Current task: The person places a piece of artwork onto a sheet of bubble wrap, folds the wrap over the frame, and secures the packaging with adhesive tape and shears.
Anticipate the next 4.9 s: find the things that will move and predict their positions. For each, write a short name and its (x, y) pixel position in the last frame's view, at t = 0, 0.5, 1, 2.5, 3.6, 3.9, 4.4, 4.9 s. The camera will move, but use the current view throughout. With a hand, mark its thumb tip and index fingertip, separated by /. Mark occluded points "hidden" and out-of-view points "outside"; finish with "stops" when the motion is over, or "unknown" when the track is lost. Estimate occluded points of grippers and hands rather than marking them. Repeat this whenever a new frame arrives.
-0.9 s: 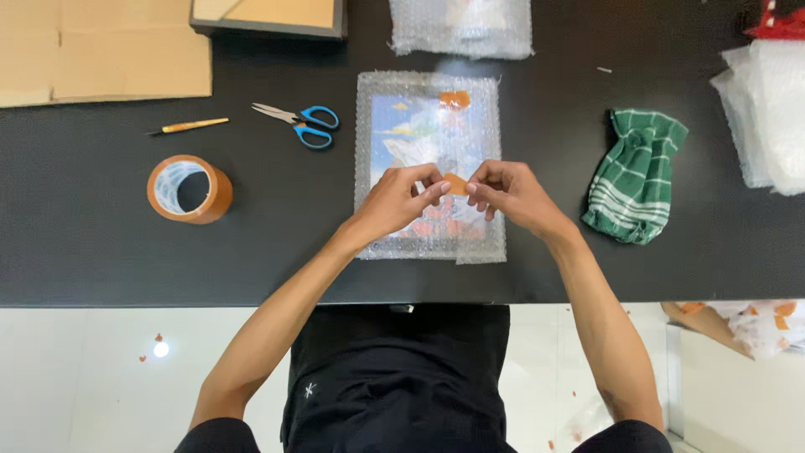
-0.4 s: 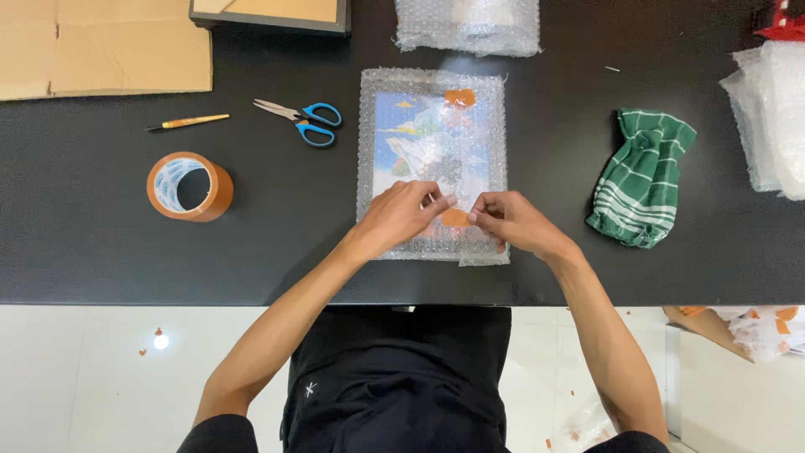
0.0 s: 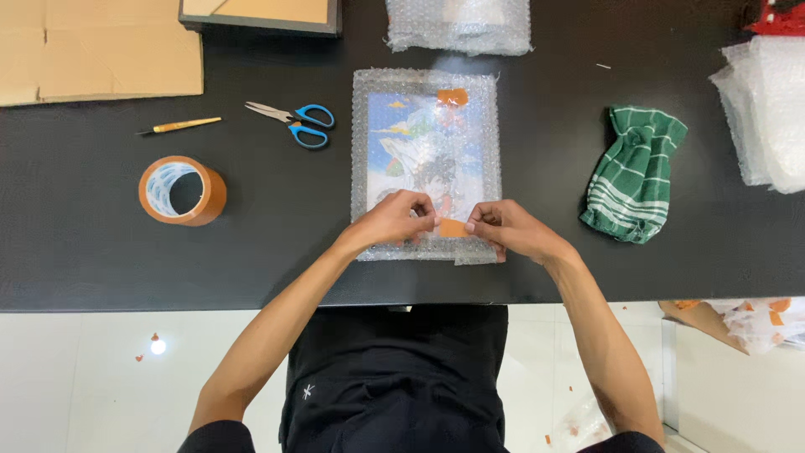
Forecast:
bubble-wrapped framed artwork: (426, 165) (426, 165) (426, 165) (426, 165) (424, 173) (438, 144) outside outside
piece of orange tape: (453, 228) (455, 234) (453, 235) (450, 232) (454, 241) (467, 216) (491, 40) (486, 4)
left hand: (441, 222)/(432, 225) (447, 227)/(440, 232) (445, 230)/(430, 234) (404, 234)/(397, 227) (373, 177)/(356, 171) (385, 151)/(370, 142) outside outside
right hand: (466, 229)/(472, 239) (466, 231)/(473, 240) (460, 237)/(474, 244) (444, 240)/(474, 242) (476, 184)/(485, 186) (498, 155)/(504, 155) outside outside

